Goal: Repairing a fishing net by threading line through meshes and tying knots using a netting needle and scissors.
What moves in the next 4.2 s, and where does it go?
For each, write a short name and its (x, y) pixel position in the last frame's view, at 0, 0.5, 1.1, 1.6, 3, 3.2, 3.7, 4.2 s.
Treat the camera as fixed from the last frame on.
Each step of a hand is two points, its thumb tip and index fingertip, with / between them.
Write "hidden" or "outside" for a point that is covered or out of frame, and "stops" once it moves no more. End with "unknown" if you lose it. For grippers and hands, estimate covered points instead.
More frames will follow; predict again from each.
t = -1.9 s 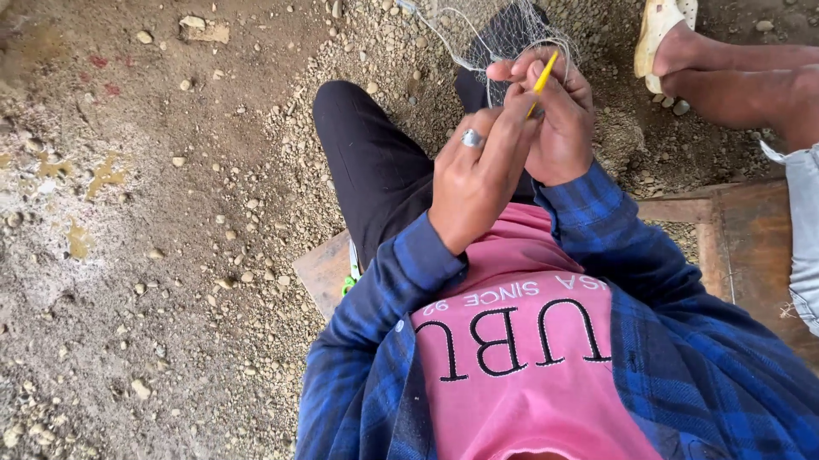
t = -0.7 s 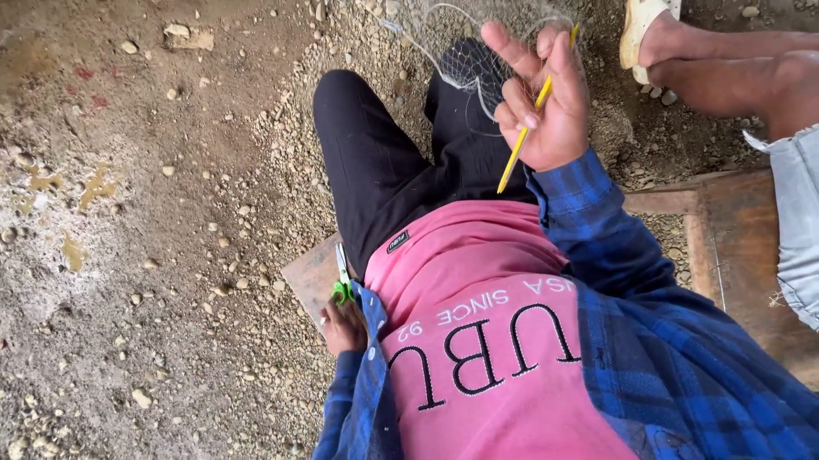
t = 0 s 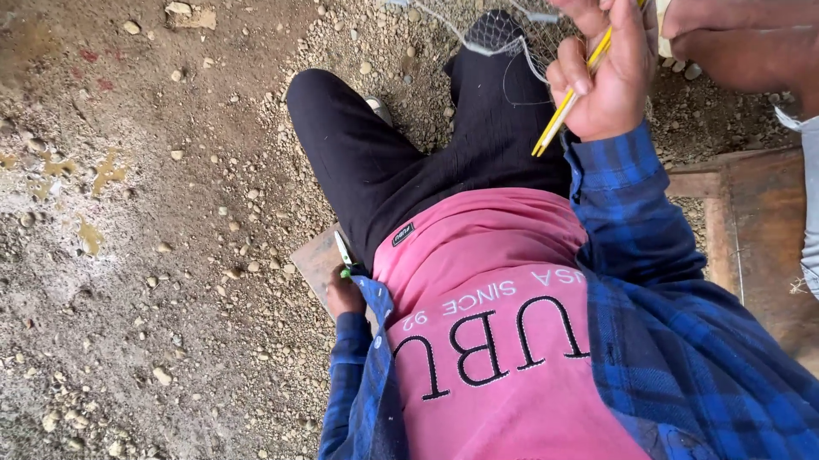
yellow netting needle: (578, 79) (589, 72) (580, 79) (581, 85) (579, 62) (576, 59) (569, 62) (456, 128)
green-handled scissors: (346, 261) (348, 269) (378, 111) (455, 76) (338, 264) (355, 272) (362, 252) (362, 252)
white mesh fishing net: (493, 26) (504, 30) (505, 31) (525, 44) (505, 6) (501, 4) outside outside
left hand: (355, 277)/(347, 266) (353, 275)/(348, 261) (361, 137)/(357, 104) (422, 90)/(428, 58) (342, 267)/(332, 265) (357, 289)/(353, 279) (540, 122)/(533, 106) (477, 112)/(495, 110)
right hand: (626, 4)/(600, 1) outside/(605, 26) (618, 5)/(594, 29) (624, 17)/(590, 39) outside outside outside/(584, 18) outside

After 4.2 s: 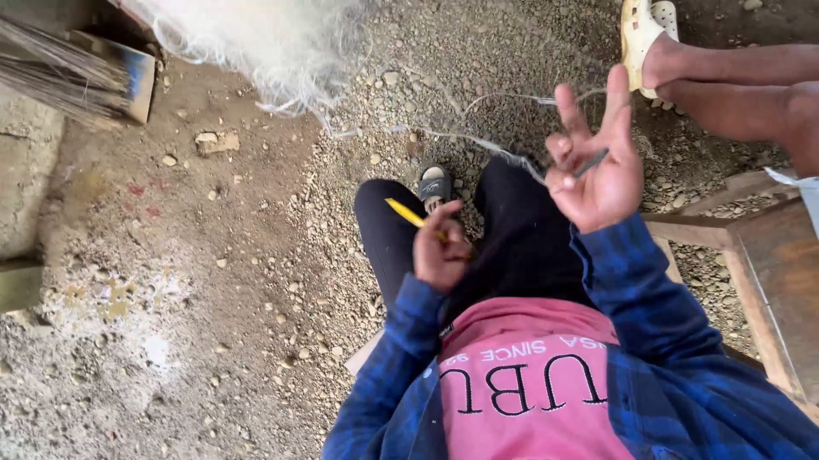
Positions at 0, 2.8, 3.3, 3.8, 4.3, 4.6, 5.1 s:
yellow netting needle: (429, 229) (292, 307) (282, 353) (266, 297) (273, 288) (285, 274) (293, 284)
white mesh fishing net: (480, 89) (386, 195) (266, 228) (346, 218) (351, 227) (351, 214) (407, 202)
left hand: (445, 214)/(460, 213) (314, 286)/(307, 282) (302, 336)/(299, 322) (282, 273)/(280, 273) (288, 264)/(285, 259) (300, 251)/(297, 251) (313, 270)/(317, 268)

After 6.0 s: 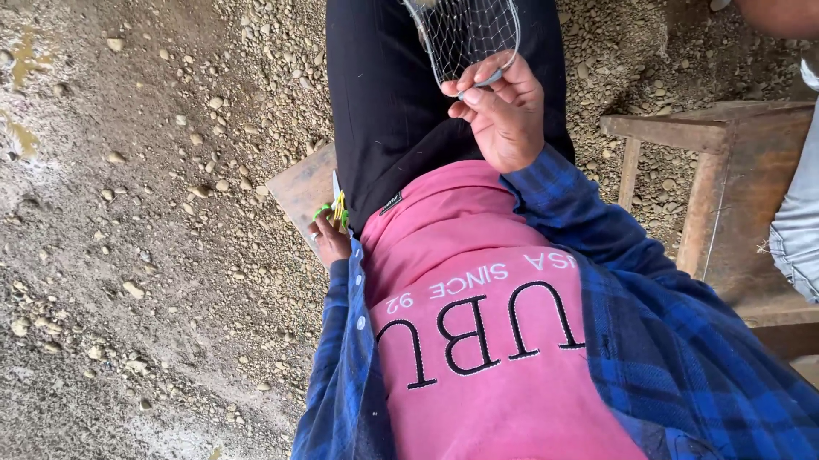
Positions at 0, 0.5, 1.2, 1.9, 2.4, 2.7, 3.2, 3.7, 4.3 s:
yellow netting needle: (340, 212) (341, 215) (328, 233) (375, 200) (377, 193) (379, 195) (301, 187) (304, 187) (332, 131)
green-handled scissors: (335, 204) (334, 204) (340, 218) (389, 171) (390, 161) (392, 163) (301, 180) (327, 219) (327, 219)
white mesh fishing net: (468, 33) (469, 35) (463, 43) (463, 53) (458, 59) (453, 61) (454, 47) (441, 52) (393, 66)
left hand: (343, 223)/(330, 212) (344, 231)/(334, 212) (346, 228)/(343, 218) (381, 188)/(379, 150) (358, 164)/(378, 135) (366, 167)/(380, 139) (312, 198)/(302, 180) (327, 188)/(322, 194) (370, 112)/(369, 115)
right hand: (466, 95)/(481, 84) (467, 97)/(484, 82) (467, 114)/(478, 69) (456, 134)/(471, 51) (455, 138)/(473, 43) (455, 140)/(468, 46) (474, 93)/(469, 97) (458, 98)/(461, 93) (437, 94)/(449, 87)

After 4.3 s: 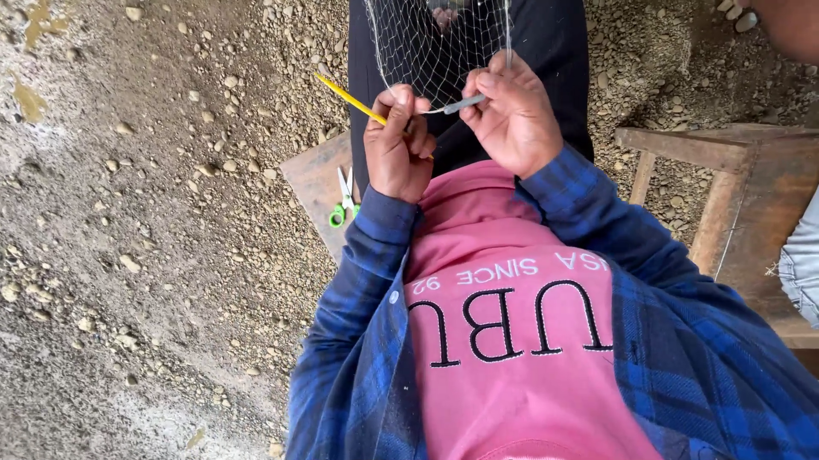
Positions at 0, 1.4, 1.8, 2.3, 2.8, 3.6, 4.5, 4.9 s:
yellow netting needle: (367, 111) (396, 77) (411, 119) (427, 111) (541, 175) (581, 193) (594, 197) (601, 204)
white mesh fishing net: (439, 49) (476, 46) (485, 43) (485, 42) (484, 38) (490, 37) (456, 48) (447, 51)
left hand: (408, 95)/(406, 98) (411, 93)/(405, 66) (401, 128)/(412, 101) (403, 124)/(426, 100) (547, 175)/(558, 176) (559, 183)/(587, 182) (570, 185)/(598, 182) (575, 188)/(605, 190)
right hand: (481, 81)/(493, 76) (462, 103)/(459, 95) (470, 98)/(466, 91) (471, 102)/(467, 90) (473, 96)/(461, 84) (468, 88)/(467, 61) (448, 120)/(446, 112) (442, 123)/(436, 121)

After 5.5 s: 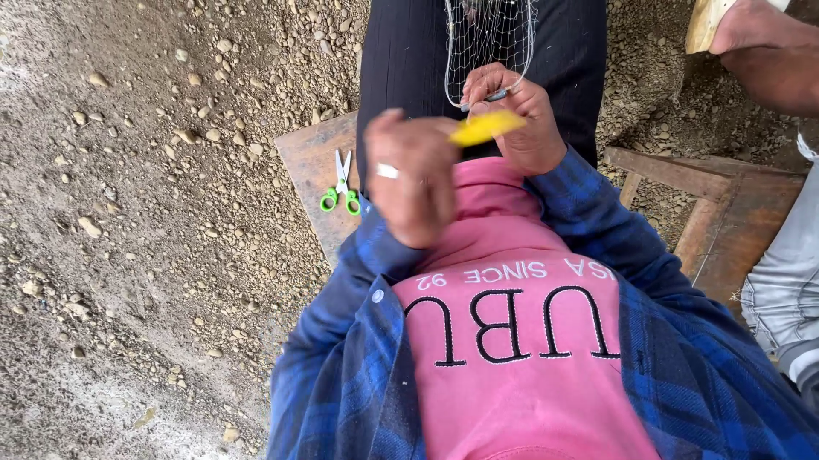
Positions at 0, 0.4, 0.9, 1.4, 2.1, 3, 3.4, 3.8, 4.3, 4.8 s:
yellow netting needle: (463, 133) (416, 128) (439, 120) (465, 113) (387, 96) (439, 243) (435, 192) (422, 161) (443, 132) (475, 105)
white mesh fishing net: (489, 36) (485, 42) (489, 41) (494, 32) (488, 41) (478, 50) (472, 55) (499, 57) (499, 48) (506, 28)
left hand: (458, 150)/(462, 141) (399, 139)/(417, 123) (424, 133)/(444, 113) (449, 113)/(460, 103) (412, 95)/(433, 92) (448, 245)/(464, 240) (444, 193)/(457, 170) (428, 166)/(434, 140) (424, 143)/(452, 117) (481, 110)/(495, 86)
right hand: (473, 107)/(476, 102) (469, 112)/(469, 108) (474, 113)/(472, 102) (464, 103)/(465, 102) (479, 95)/(481, 93) (465, 122)/(466, 118) (454, 132)/(456, 130) (482, 124)/(481, 124) (482, 123)/(485, 118) (478, 113)/(479, 100)

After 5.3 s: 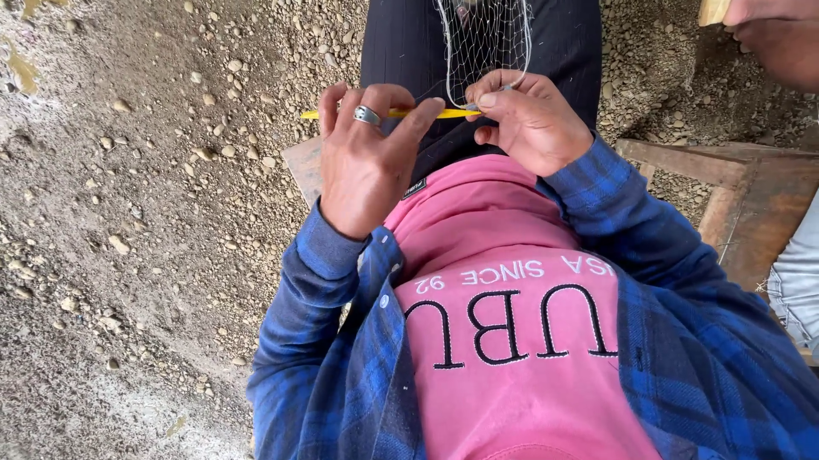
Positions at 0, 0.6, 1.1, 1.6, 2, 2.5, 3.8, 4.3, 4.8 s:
yellow netting needle: (390, 114) (481, 262) (448, 199) (454, 198) (459, 204) (446, 125) (636, 197) (650, 199) (641, 224)
white mesh fishing net: (486, 41) (471, 55) (465, 56) (488, 56) (482, 56) (514, 41) (519, 40) (507, 52) (519, 57)
left hand: (404, 112)/(435, 101) (472, 241)/(483, 244) (456, 199)/(468, 198) (463, 196)/(477, 193) (470, 200)/(483, 199) (446, 132)/(452, 113) (680, 214)/(694, 215) (680, 202)/(711, 214) (647, 225)/(696, 236)
right hand: (480, 101)/(481, 99) (463, 129)/(464, 126) (454, 140)/(455, 137) (470, 141)/(466, 139) (467, 134)/(466, 134) (502, 96)/(499, 91) (518, 102)/(509, 82) (502, 114)/(495, 111) (517, 123)/(508, 122)

